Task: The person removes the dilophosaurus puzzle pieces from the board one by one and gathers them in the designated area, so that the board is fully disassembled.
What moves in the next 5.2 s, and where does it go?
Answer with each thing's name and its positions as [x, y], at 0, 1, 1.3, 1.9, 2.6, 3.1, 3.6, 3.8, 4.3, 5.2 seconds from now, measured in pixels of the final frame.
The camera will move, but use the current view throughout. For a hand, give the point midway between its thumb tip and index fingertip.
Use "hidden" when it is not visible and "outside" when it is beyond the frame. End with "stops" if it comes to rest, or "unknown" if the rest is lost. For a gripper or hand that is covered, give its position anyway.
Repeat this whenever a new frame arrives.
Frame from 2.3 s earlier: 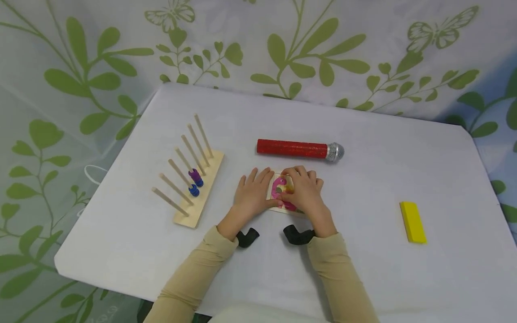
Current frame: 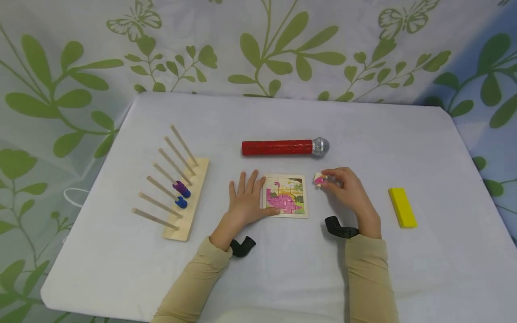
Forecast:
pink dinosaur head puzzle piece: [320, 180] [331, 180] stops
cream puzzle piece with pink tip: [283, 184] [283, 184] [283, 184] [283, 184] [285, 184] [287, 182] [349, 183] stops
right hand: [325, 179] [291, 189] [291, 189] [291, 190] [290, 188] [295, 184] [358, 181] [359, 181] [302, 190] [302, 187]

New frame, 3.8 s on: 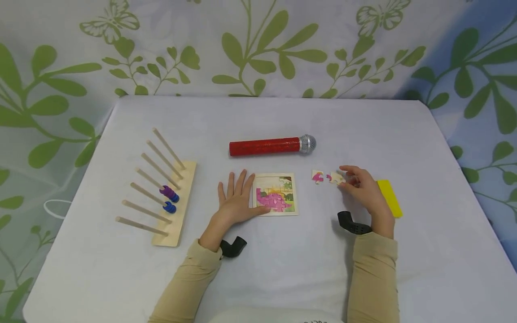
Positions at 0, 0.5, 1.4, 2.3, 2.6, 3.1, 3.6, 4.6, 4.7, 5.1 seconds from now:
cream and dark green corner puzzle piece: [286, 182] [286, 182] [285, 183] [349, 183] stops
pink and green edge puzzle piece: [263, 194] [263, 194] [263, 194] [263, 194] [263, 194] [263, 194] [264, 193] [316, 190] stops
right hand: [345, 176] [290, 187] [290, 185] [357, 182] [323, 182] [270, 196] [272, 194] [325, 189] [324, 188] [283, 196]

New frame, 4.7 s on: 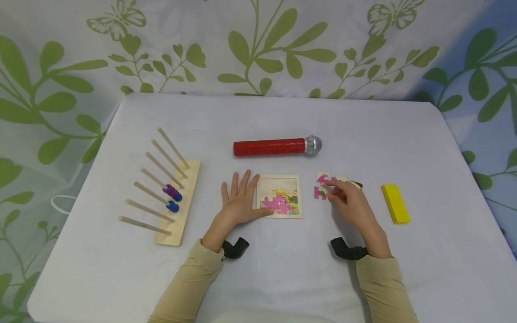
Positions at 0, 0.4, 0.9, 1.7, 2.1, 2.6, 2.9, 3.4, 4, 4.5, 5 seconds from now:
yellow and pink cross-shaped puzzle piece: [279, 196] [279, 196] [279, 194] [319, 192] [337, 198] stops
yellow and green edge puzzle piece: [292, 196] [292, 196] [292, 196] [292, 196] [292, 196] [292, 196] [289, 196] [345, 194] [356, 202] stops
right hand: [329, 191] [287, 198] [282, 196] [324, 192] [344, 195] [295, 194] [294, 197] [348, 197] [360, 200] [281, 205] [271, 207]

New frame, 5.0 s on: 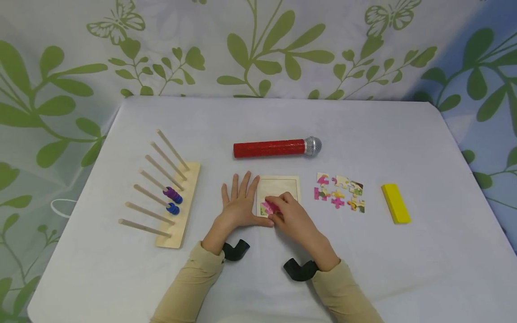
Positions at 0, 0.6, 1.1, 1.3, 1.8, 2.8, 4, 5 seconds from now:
pink and green corner puzzle piece: [268, 208] [268, 208] [316, 207] [321, 210] hidden hidden hidden hidden
mostly pink puzzle piece: [279, 209] [279, 209] [279, 209] [279, 209] [279, 209] [286, 207] [341, 216] [341, 216]
right hand: [271, 209] [271, 209] [320, 207] [326, 210] [295, 204] [295, 210] [295, 209] [305, 211]

